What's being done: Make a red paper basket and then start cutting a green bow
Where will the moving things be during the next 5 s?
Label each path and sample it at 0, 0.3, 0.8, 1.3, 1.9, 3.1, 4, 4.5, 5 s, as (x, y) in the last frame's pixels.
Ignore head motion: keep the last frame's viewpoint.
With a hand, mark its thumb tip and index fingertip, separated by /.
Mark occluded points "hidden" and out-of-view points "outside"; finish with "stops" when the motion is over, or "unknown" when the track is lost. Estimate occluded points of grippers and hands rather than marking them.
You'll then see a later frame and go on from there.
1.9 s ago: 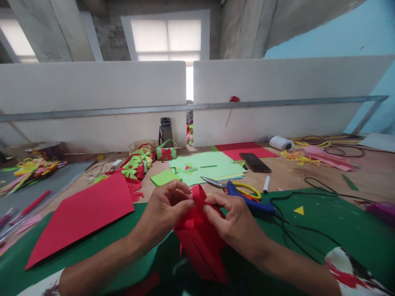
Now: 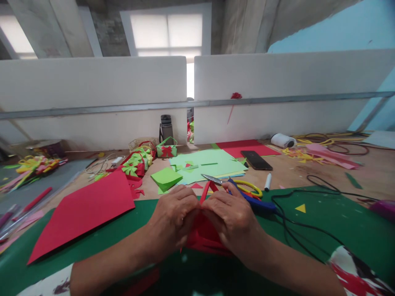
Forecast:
red paper basket: (204, 230) (204, 230) (193, 219) (197, 227) (198, 229) (197, 228) (188, 209) (197, 200) (188, 198)
left hand: (200, 206)/(200, 218) (198, 208)/(197, 216) (167, 203)/(172, 210) (167, 212)/(175, 212) (174, 215)/(178, 221) (173, 211)/(168, 225) (163, 194)/(161, 210) (168, 191)/(178, 200) (190, 212)/(190, 212)
right hand: (207, 205)/(201, 214) (207, 205)/(201, 213) (227, 198)/(222, 196) (221, 208)/(218, 211) (221, 208)/(221, 218) (215, 204)/(224, 222) (219, 205)/(209, 191) (210, 209)/(212, 211) (215, 206)/(218, 184)

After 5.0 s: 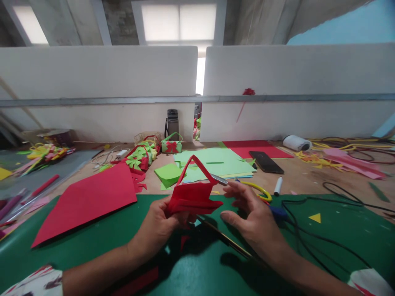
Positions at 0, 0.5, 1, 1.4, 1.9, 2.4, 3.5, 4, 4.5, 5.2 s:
red paper basket: (193, 197) (211, 212) (207, 212) (202, 211) (200, 214) (199, 215) (198, 221) (197, 222) (198, 225) (203, 220)
left hand: (193, 212)/(194, 212) (207, 229)/(206, 205) (195, 213)/(209, 227) (192, 213)/(204, 221) (193, 213)/(201, 231) (195, 214)/(197, 231) (182, 236)/(180, 243) (179, 243)/(185, 248) (184, 238)/(192, 249) (188, 242)/(200, 237)
right hand: (221, 208)/(226, 184) (205, 228)/(204, 230) (205, 231)/(200, 239) (200, 229)/(193, 243) (201, 236)/(194, 248) (202, 236)/(197, 247) unknown

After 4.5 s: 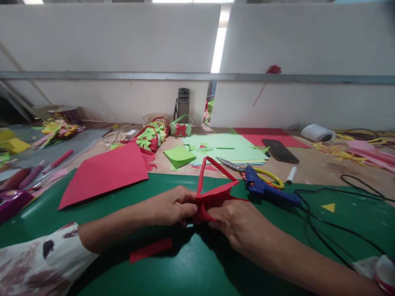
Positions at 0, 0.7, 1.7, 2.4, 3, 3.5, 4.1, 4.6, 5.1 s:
red paper basket: (211, 204) (216, 200) (208, 194) (217, 195) (210, 194) (208, 190) stops
left hand: (199, 214)/(206, 224) (202, 218)/(213, 214) (193, 203)/(192, 201) (208, 205)/(216, 192) (218, 210)/(219, 212) (215, 214)/(218, 221) (216, 211)/(214, 220) (218, 215)/(215, 223) (218, 210)/(224, 217)
right hand: (214, 221)/(216, 234) (214, 215)/(208, 221) (232, 212)/(224, 192) (227, 212)/(215, 193) (227, 204)/(219, 191) (226, 204)/(220, 205) (224, 206)/(218, 207) (227, 201)/(221, 203) (225, 200)/(218, 201)

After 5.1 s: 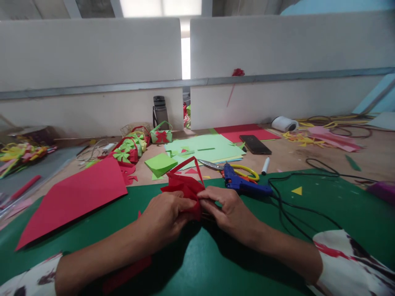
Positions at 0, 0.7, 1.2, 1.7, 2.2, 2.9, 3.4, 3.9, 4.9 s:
red paper basket: (185, 194) (189, 193) (182, 192) (182, 196) (184, 193) (188, 180) (186, 180) (186, 181) (185, 183)
right hand: (201, 202)/(194, 204) (203, 203)/(198, 203) (210, 192)/(208, 199) (205, 203)/(205, 208) (204, 201)/(211, 203) (205, 189)/(214, 195) (206, 191)/(213, 199) (205, 191)/(213, 199) (208, 195)/(213, 204)

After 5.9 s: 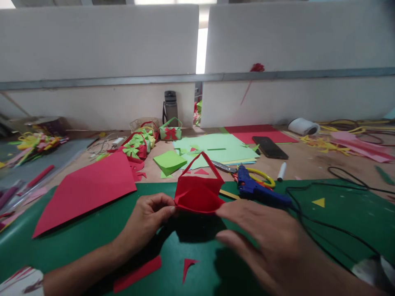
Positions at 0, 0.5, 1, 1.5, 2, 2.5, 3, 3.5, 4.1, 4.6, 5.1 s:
red paper basket: (199, 195) (201, 200) (199, 206) (195, 209) (195, 212) (195, 210) (196, 212) (197, 212) (199, 207) (202, 209) (203, 209)
left hand: (178, 208)/(176, 212) (183, 214)/(181, 221) (189, 204)/(191, 216) (181, 207)/(184, 213) (181, 207)/(180, 213) (182, 210)/(180, 216) (179, 211)/(181, 216) (181, 207)/(181, 211) (182, 203)/(180, 203) (187, 219)/(189, 229) (187, 217)/(192, 226)
right hand: (222, 223)/(218, 223) (200, 230)/(200, 226) (200, 226)/(195, 233) (196, 231)/(197, 241) (199, 235)/(191, 236) (201, 230)/(196, 233) (209, 227)/(208, 232) (212, 232)/(211, 238) (210, 232)/(204, 232) (217, 206)/(212, 209) (224, 222)/(227, 231)

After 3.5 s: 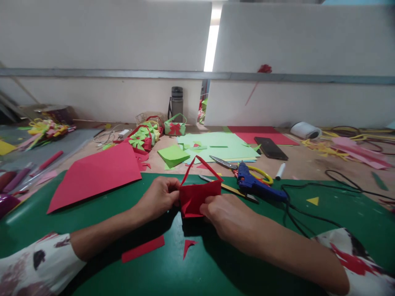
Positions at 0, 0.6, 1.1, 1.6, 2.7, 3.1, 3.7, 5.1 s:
red paper basket: (199, 200) (200, 197) (204, 196) (205, 198) (203, 193) (201, 195) (199, 204) (215, 214)
left hand: (184, 195)/(184, 199) (186, 190)/(184, 190) (190, 205)/(191, 214) (190, 204)/(194, 212) (190, 194)/(188, 196) (190, 191)/(190, 181) (193, 192)/(189, 172) (206, 201)/(215, 197)
right hand: (212, 218)/(210, 224) (210, 218)/(204, 218) (219, 194)/(214, 196) (223, 210)/(225, 218) (225, 191)/(224, 179) (218, 191)/(215, 170) (215, 193)/(212, 194) (214, 189)/(211, 196)

